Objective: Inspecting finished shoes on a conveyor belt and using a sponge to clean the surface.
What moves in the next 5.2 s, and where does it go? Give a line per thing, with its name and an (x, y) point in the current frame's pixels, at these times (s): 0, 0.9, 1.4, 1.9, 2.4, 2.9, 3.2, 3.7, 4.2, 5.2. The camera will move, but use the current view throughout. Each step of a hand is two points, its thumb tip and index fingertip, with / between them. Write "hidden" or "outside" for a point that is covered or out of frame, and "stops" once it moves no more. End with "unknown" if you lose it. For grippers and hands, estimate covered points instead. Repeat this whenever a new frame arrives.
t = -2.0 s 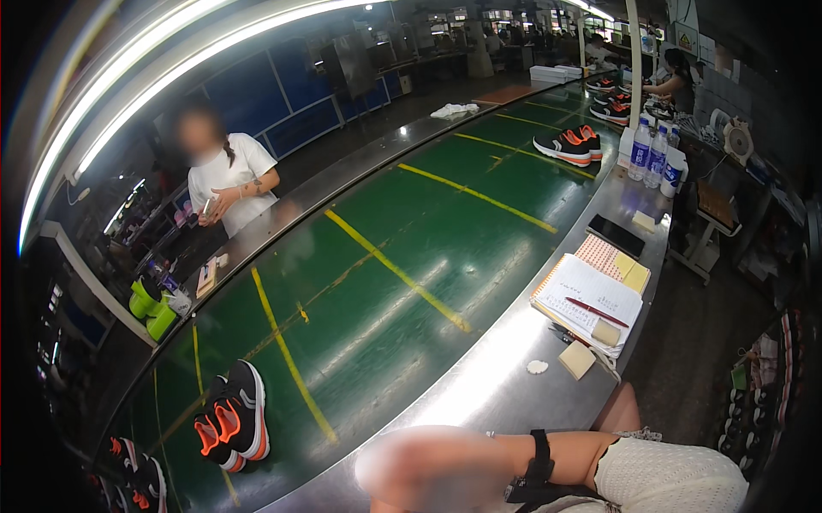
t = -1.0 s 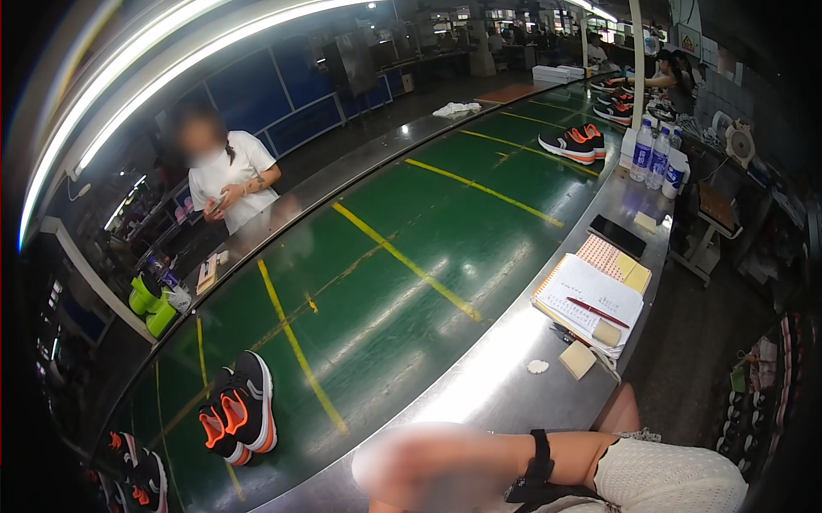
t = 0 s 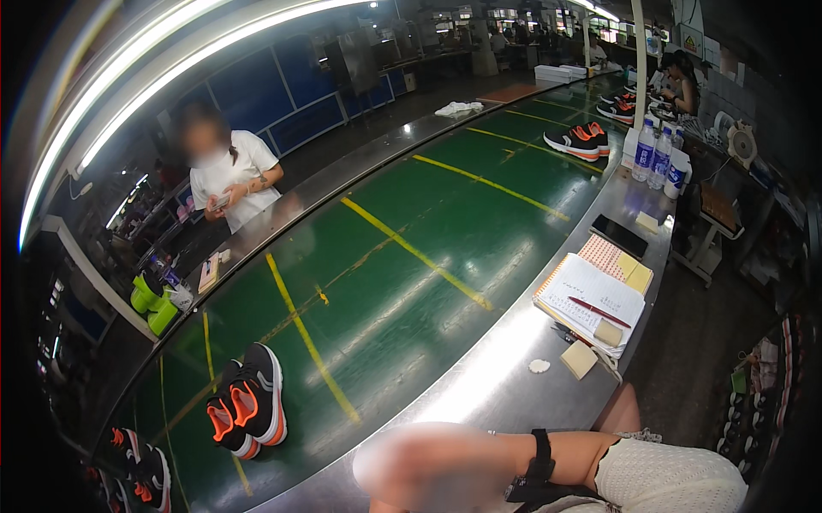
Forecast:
black and orange sneaker: (230, 417) (230, 417) (230, 417) (230, 417) (230, 417) (240, 395) (236, 431) outside outside (321, 509)
black and orange sneaker: (259, 394) (259, 394) (259, 394) (259, 394) (259, 394) (280, 380) (274, 425) outside outside outside

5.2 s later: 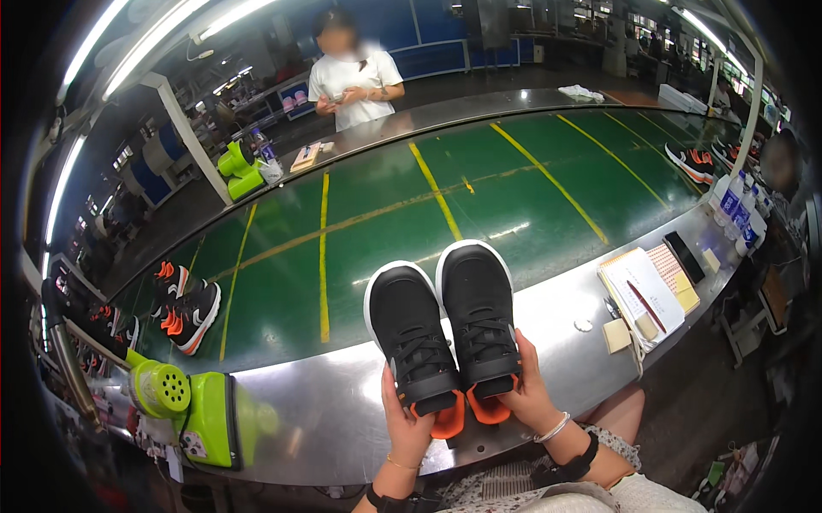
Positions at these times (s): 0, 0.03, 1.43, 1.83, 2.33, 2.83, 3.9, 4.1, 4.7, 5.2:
black and orange sneaker: (414, 344) (414, 344) (414, 344) (412, 344) (408, 343) (332, 398) (322, 405) stops
black and orange sneaker: (479, 327) (479, 327) (479, 326) (476, 327) (475, 328) (475, 328) (336, 355) (184, 395) (188, 470) (164, 475)
left hand: (436, 404)/(389, 367) (435, 404)/(389, 367) (434, 404)/(388, 367) (431, 404)/(387, 366) (422, 402)/(382, 363) (316, 434)/(304, 400) (380, 407)/(358, 379) (241, 427)/(214, 406) (192, 470)/(189, 460) (187, 478)/(163, 480)
right hand: (490, 388)/(513, 333) (490, 388)/(514, 332) (488, 386)/(514, 332) (486, 387)/(511, 332) (487, 384)/(508, 331) (492, 382)/(503, 328) (485, 414)/(485, 380) (488, 414)/(486, 383) (488, 415)/(482, 391) (492, 412)/(484, 391)

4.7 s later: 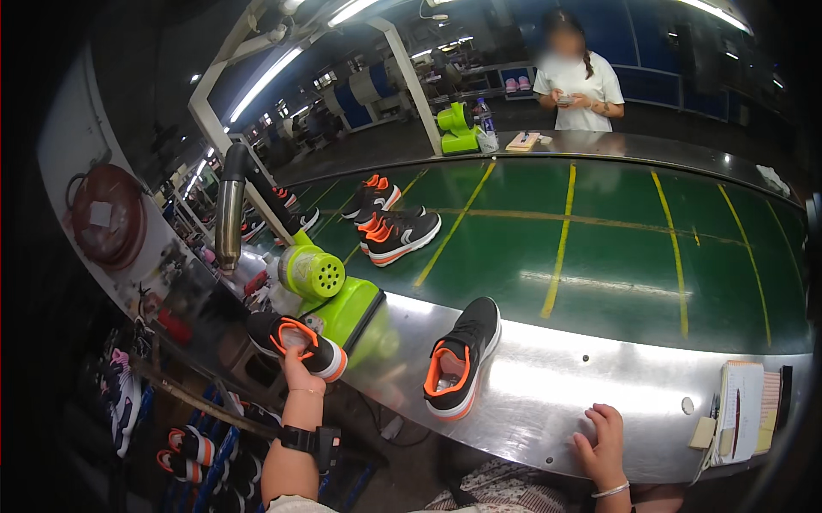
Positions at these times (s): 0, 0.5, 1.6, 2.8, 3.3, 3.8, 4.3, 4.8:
black and orange sneaker: (295, 344) (269, 336) (265, 331) (335, 313) (559, 422) (549, 425) (556, 428) (562, 427)
beige square sponge: (703, 432) (703, 432) (703, 432) (703, 432) (703, 432) (704, 431) (634, 425) (614, 430)
left hand: (297, 346)/(299, 338) (288, 349)/(260, 339) (285, 345)/(256, 335) (340, 356)/(331, 323) (509, 447)/(528, 414) (499, 425)/(529, 388) (512, 469)/(551, 428) (520, 463)/(557, 435)

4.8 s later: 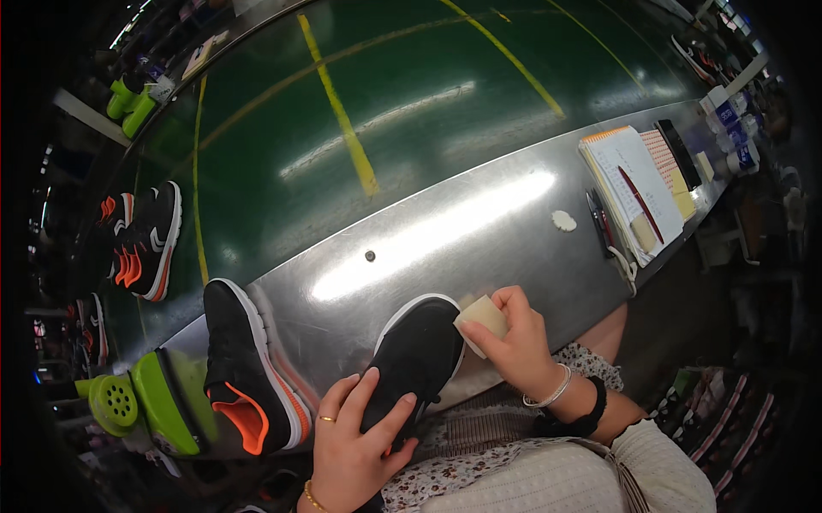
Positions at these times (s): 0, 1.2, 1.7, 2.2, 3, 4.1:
beige square sponge: (480, 322) (467, 292) (467, 295) (476, 298) (428, 339) (501, 294)
right hand: (460, 324)/(487, 300) (451, 303)/(478, 282) (445, 302)/(468, 275) (455, 311)/(469, 281) (422, 338)/(441, 309) (492, 287)/(508, 279)

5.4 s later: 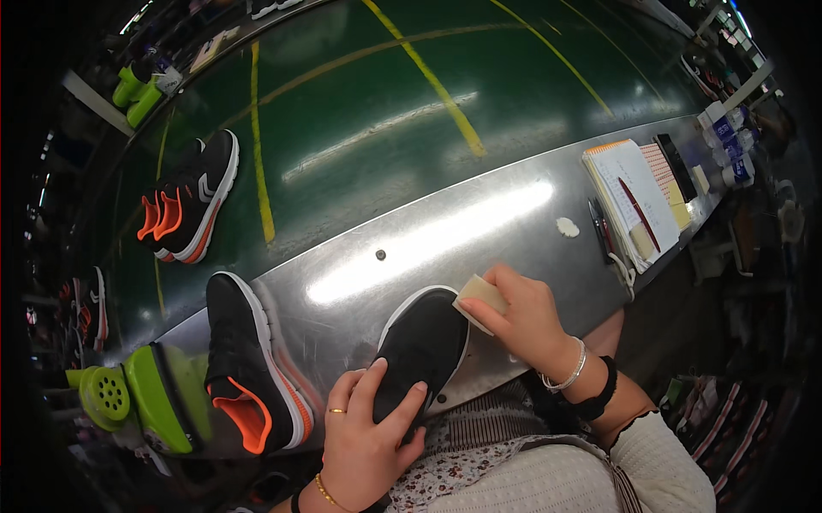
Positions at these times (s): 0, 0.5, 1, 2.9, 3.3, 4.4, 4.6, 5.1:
black and orange sneaker: (253, 364) (253, 364) (253, 364) (253, 364) (253, 364) (333, 349) (340, 348) (341, 335)
black and orange sneaker: (417, 357) (417, 357) (417, 362) (465, 309) (438, 308) (484, 299) (479, 303) (485, 287)
beige square sponge: (480, 300) (473, 296) (449, 274) (579, 250) stops
right hand: (461, 300)/(484, 286) (454, 304)/(477, 284) (436, 283)/(461, 269) (496, 289)/(479, 259) (533, 257)/(527, 238) (562, 277)/(525, 266) (509, 314)/(508, 266) (529, 266)/(475, 265)

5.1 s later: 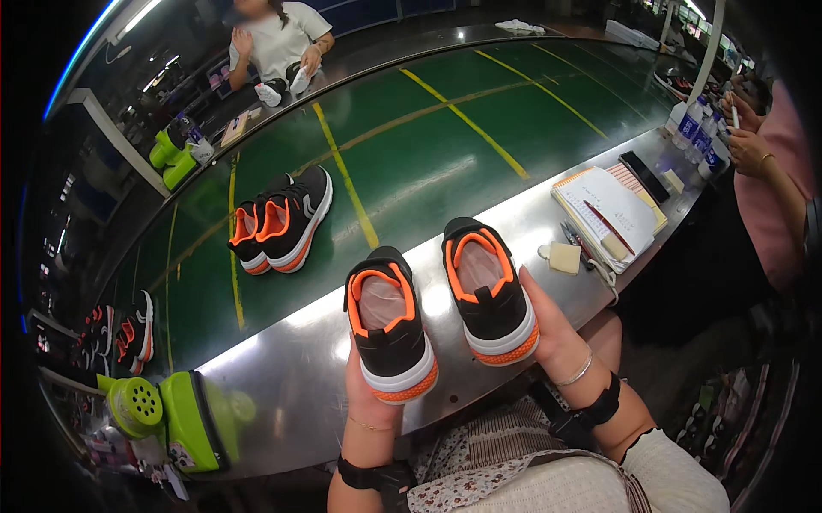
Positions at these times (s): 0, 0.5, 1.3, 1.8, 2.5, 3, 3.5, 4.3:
black and orange sneaker: (389, 323) (367, 324) (329, 325) (329, 325) (321, 327) (312, 333) (349, 367) (362, 385)
black and orange sneaker: (489, 290) (478, 297) (521, 277) (508, 283) (497, 291) (495, 297) (489, 337) (437, 375)
right hand: (518, 269)/(480, 275) (507, 278)/(465, 278) (533, 294)/(517, 281) (525, 301)/(505, 291) (515, 311)/(495, 298) (504, 325)/(499, 314) (548, 321)/(461, 327) (486, 371)/(434, 366)

